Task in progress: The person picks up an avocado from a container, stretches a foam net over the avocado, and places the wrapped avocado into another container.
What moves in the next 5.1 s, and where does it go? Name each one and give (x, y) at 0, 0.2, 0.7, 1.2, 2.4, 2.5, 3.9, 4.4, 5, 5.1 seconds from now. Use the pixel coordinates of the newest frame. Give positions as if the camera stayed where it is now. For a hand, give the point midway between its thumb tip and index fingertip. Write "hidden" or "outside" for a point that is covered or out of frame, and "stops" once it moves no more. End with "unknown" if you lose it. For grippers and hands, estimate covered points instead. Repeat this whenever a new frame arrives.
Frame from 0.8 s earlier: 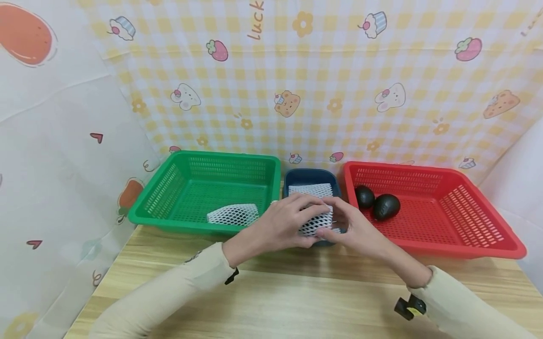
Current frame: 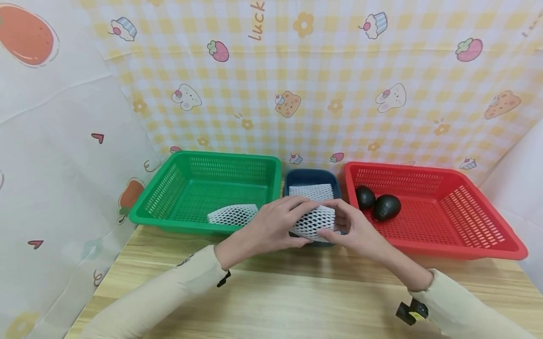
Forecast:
avocado wrapped in white foam net: (310, 221) (309, 222) (291, 213) (290, 206) (223, 196) (217, 194) (190, 200) (188, 203) (190, 207) (178, 206)
left hand: (313, 225) (310, 226) (295, 217) (291, 211) (235, 194) (230, 193) (191, 200) (191, 200) (198, 198) (203, 197)
right hand: (317, 221) (319, 222) (345, 221) (358, 227) (363, 247) stops

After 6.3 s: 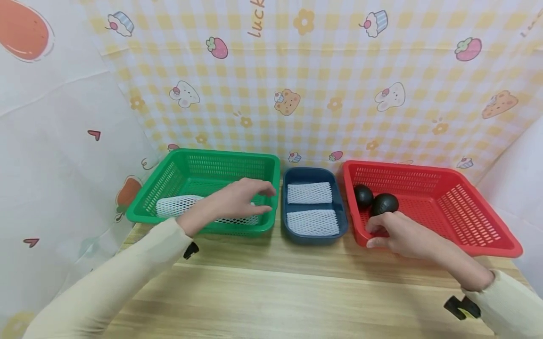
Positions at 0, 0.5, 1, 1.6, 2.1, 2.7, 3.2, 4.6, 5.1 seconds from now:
left hand: (270, 206) (301, 230) (299, 239) stops
right hand: (362, 245) (363, 245) (363, 245) (363, 245) (363, 245) (383, 220) (392, 208) (384, 207) (383, 212)

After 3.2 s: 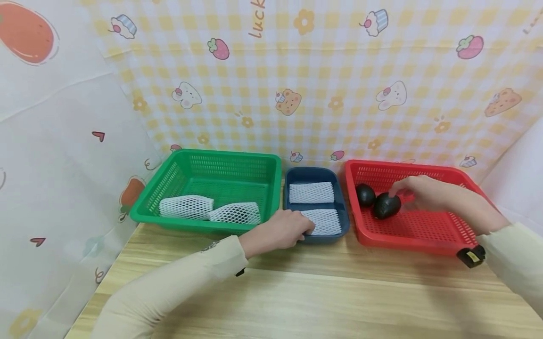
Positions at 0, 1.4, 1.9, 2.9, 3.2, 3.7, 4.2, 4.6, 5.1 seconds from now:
dark avocado: (387, 205) (385, 205) (385, 208) (387, 195) (387, 191) (373, 195) (356, 212) (345, 232) (333, 256)
right hand: (394, 207) (386, 206) (385, 211) (386, 196) (385, 193) (372, 202) (354, 218) (342, 236) (331, 261)

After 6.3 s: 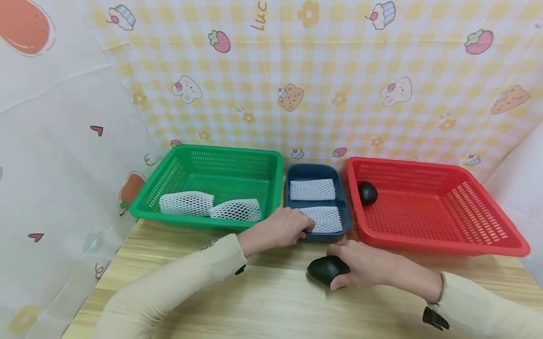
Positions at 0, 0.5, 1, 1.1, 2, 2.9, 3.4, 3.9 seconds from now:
white foam net sleeve: (320, 219) (320, 219) (320, 219) (320, 219) (320, 219) (319, 221) (322, 217) (322, 207)
left hand: (302, 237) (311, 229) (314, 223) (315, 222) (318, 218) (312, 212) (317, 207) (316, 197)

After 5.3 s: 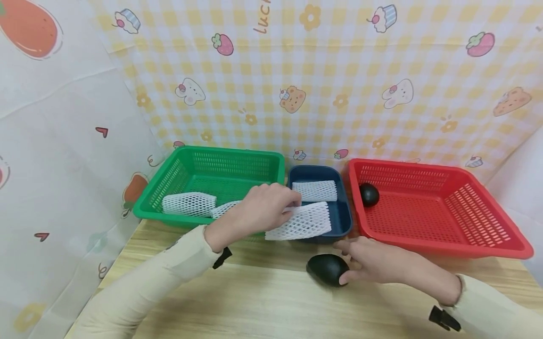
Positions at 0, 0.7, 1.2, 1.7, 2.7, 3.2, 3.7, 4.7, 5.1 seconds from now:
white foam net sleeve: (300, 222) (307, 215) (314, 218) (317, 207) (315, 204) (312, 208) (307, 204) stops
left hand: (291, 213) (300, 205) (310, 208) (288, 201) (286, 198) (286, 200) (275, 187) (280, 192) (280, 191)
right hand: (332, 268) (337, 223) (335, 225) (341, 218) (336, 215) (338, 219) (331, 233) (339, 230) (329, 259)

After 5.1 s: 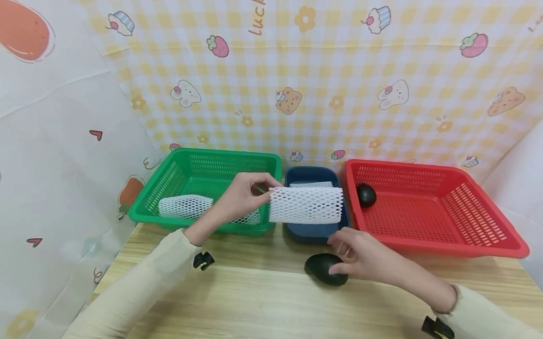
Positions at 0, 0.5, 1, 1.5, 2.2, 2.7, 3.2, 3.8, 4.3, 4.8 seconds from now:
dark avocado: (326, 269) (325, 268) (326, 263) (334, 252) (359, 217) (361, 208) (353, 212) (350, 216) (344, 218) (336, 220)
white foam net sleeve: (306, 205) (305, 205) (305, 206) (303, 206) (302, 203) (302, 203) (305, 209) (309, 212) (309, 215) (313, 218)
left hand: (276, 193) (275, 194) (275, 195) (274, 194) (273, 193) (273, 193) (278, 196) (280, 196) (299, 207) (318, 220)
right hand: (326, 261) (321, 273) (323, 268) (331, 258) (358, 222) (360, 215) (350, 216) (343, 220) (337, 220) (330, 220)

